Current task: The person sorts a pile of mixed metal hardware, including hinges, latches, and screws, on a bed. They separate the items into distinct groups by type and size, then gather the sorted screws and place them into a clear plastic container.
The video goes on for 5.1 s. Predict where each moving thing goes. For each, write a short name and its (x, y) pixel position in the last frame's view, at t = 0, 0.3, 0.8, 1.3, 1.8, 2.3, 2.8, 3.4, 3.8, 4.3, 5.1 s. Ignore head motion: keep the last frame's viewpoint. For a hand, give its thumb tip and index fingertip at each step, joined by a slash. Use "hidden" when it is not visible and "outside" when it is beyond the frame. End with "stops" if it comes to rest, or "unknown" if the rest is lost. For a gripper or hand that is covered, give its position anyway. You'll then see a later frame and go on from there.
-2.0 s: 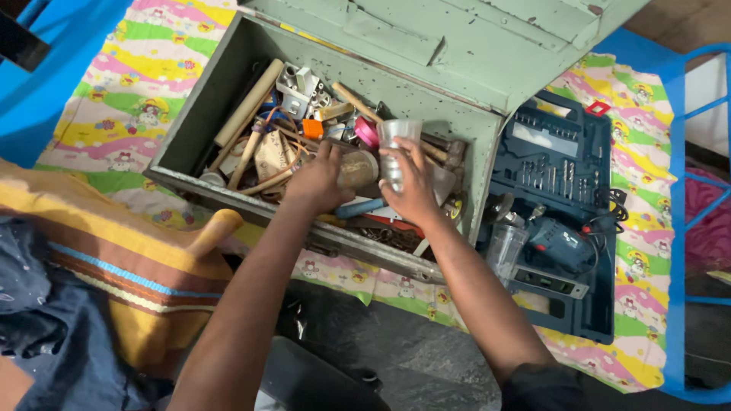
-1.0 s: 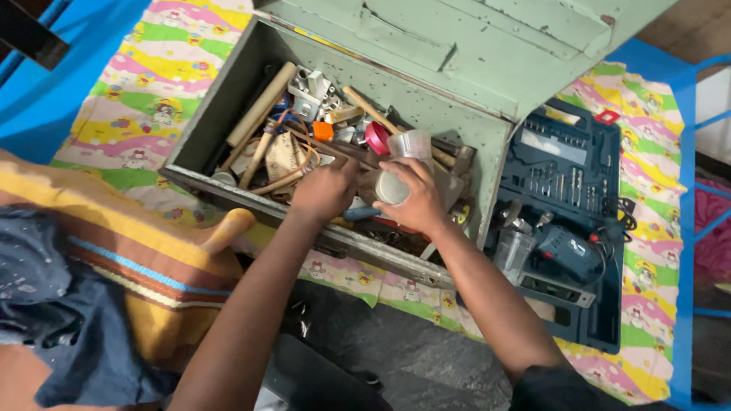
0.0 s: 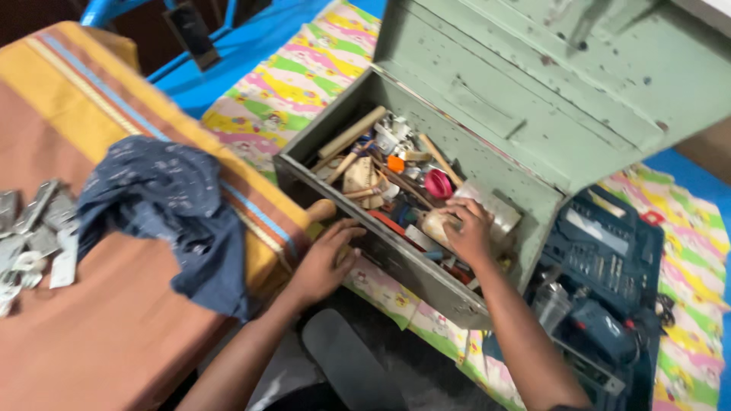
dark blue cloth rag: (166, 211) (166, 211) (119, 242) (178, 238) (127, 161) (133, 167) (124, 133) (71, 83) (97, 86) stops
left hand: (358, 253)/(364, 232) (294, 267)/(299, 232) outside outside outside outside outside outside outside outside outside
right hand: (443, 223)/(442, 212) (420, 195)/(415, 188) (170, 274)/(55, 223) (161, 220)/(141, 219) (104, 135)/(92, 121) (140, 197)/(102, 157) (108, 119)/(93, 101) (58, 103)/(26, 67) outside outside outside

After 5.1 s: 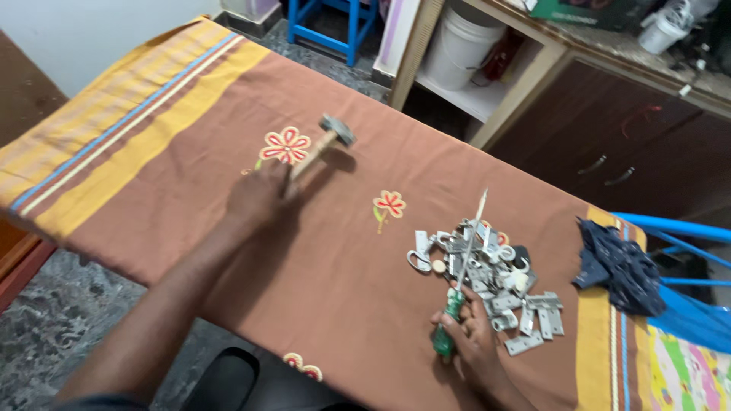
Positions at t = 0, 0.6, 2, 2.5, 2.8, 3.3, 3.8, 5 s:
green-handled screwdriver: (459, 285) (438, 276) (419, 297) (418, 294) (412, 308) (347, 217) (265, 116) (234, 91)
wooden-handled hammer: (314, 154) (213, 78) (200, 56) (176, 67) stops
left hand: (294, 184)/(286, 179) (195, 100)/(192, 92) (190, 78)/(179, 63) (239, 122)/(225, 91) (402, 287)/(414, 262) (330, 230)/(323, 227) (258, 132)/(252, 133) (228, 113)/(222, 107)
right hand: (445, 320)/(452, 287) (450, 332)/(455, 300) (439, 347)/(442, 318) (438, 348)/(441, 316) (441, 349)/(440, 317) (463, 326)/(469, 298) (440, 336)/(437, 325) (435, 343)/(430, 330)

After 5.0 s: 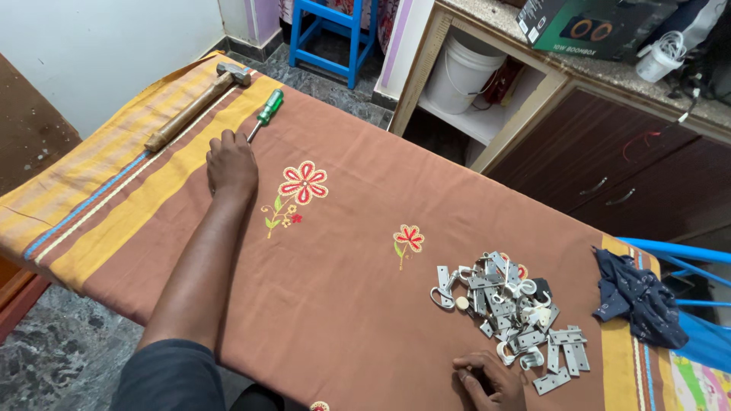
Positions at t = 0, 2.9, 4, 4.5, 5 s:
left hand: (248, 149)/(242, 143) (352, 212)/(344, 202) (523, 352)/(538, 337) (498, 311)/(521, 301) (547, 330)/(556, 327)
right hand: (467, 376)/(461, 363) outside (563, 375)/(562, 359) (553, 381)/(565, 359) (598, 361)/(608, 360)

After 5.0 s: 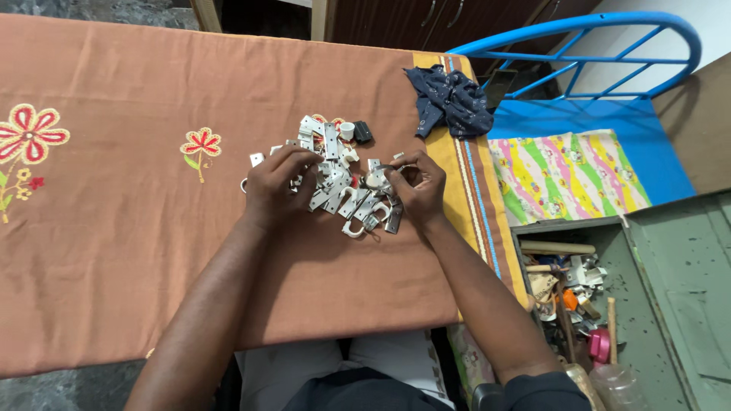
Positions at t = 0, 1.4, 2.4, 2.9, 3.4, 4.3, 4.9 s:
metal hose clamp ring: hidden (192, 180) (129, 201) stops
metal saddle pipe clamp: hidden hidden hidden hidden hidden (313, 218) (311, 192)
metal saddle pipe clamp: hidden hidden hidden hidden hidden (381, 224) (360, 184)
left hand: (313, 167)/(316, 160) (187, 179)/(204, 161) (327, 189)/(325, 182) (291, 166)/(302, 175) (334, 214)/(321, 216) (325, 231)/(328, 211) (321, 192)/(324, 185)
right hand: (389, 173)/(395, 168) (379, 184)/(381, 185) (369, 192)/(364, 182) (360, 200)/(355, 188) (383, 185)/(370, 172) (377, 248)/(373, 228) (372, 187)/(369, 183)

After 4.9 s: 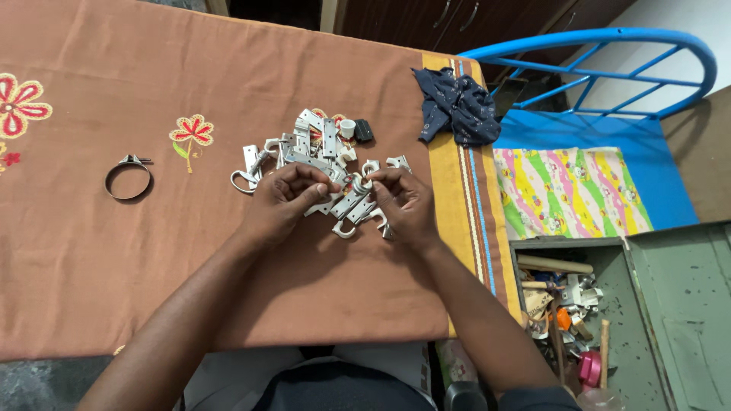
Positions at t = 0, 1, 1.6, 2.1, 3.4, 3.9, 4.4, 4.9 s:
metal saddle pipe clamp: (311, 187) (280, 180) (202, 133) (148, 101) (149, 115) stops
metal saddle pipe clamp: (362, 184) hidden hidden (161, 104) (169, 107) stops
left hand: (321, 187)/(325, 180) (308, 173)/(295, 160) (167, 110)/(168, 102) (169, 114)/(148, 91) (335, 167)/(342, 143) (365, 188)/(362, 164) (361, 189)/(360, 155) (361, 186)/(361, 162)
right hand: (374, 186)/(370, 181) (341, 205)/(350, 177) (378, 179)/(377, 172) (391, 176)/(388, 160) (377, 198)/(380, 161) (387, 186)/(393, 157) (387, 177)/(390, 159) (381, 183)/(385, 164)

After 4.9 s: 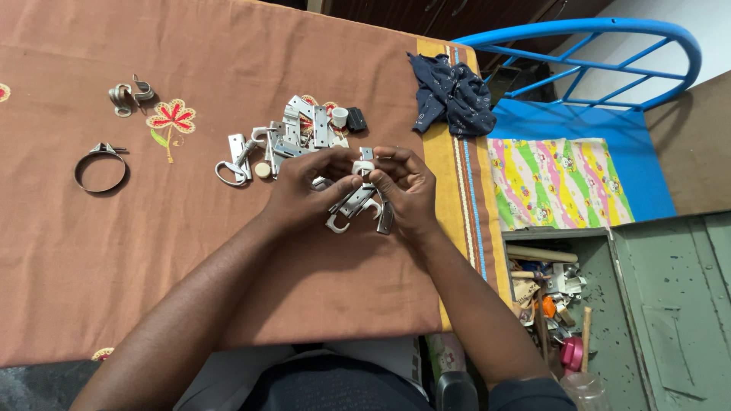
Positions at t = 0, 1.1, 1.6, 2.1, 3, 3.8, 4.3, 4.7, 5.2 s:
white plastic pipe clip: (361, 168) (319, 136) (342, 155) (346, 172) (329, 148) (339, 176) (329, 164) (310, 150) (337, 167)
white plastic pipe clip: hidden (391, 145) (381, 166) (360, 178) (339, 148) (351, 171) (333, 169) (320, 153) (341, 171)
white plastic pipe clip: (371, 208) (371, 208) (371, 208) (371, 208) (374, 207) (373, 180) (333, 153) (324, 145) (338, 160)
cream plastic clip: (348, 176) (348, 176) (348, 176) (348, 176) (348, 176) hidden hidden (352, 169) (364, 160)
left hand: (354, 179)/(354, 153) (323, 141)/(320, 139) (342, 162)/(345, 151) (350, 175)/(358, 161) (334, 155)/(337, 139) (325, 149)/(351, 158) (328, 150)/(342, 149) (298, 128)/(322, 135) (321, 144)/(350, 149)
right hand: (374, 175)/(378, 155) (395, 156)/(400, 133) (373, 173)/(390, 156) (363, 183)/(373, 166) (373, 217)/(382, 202) (377, 179)/(379, 167) (373, 169)/(372, 158) (358, 177)/(359, 164) (371, 171)/(374, 157)

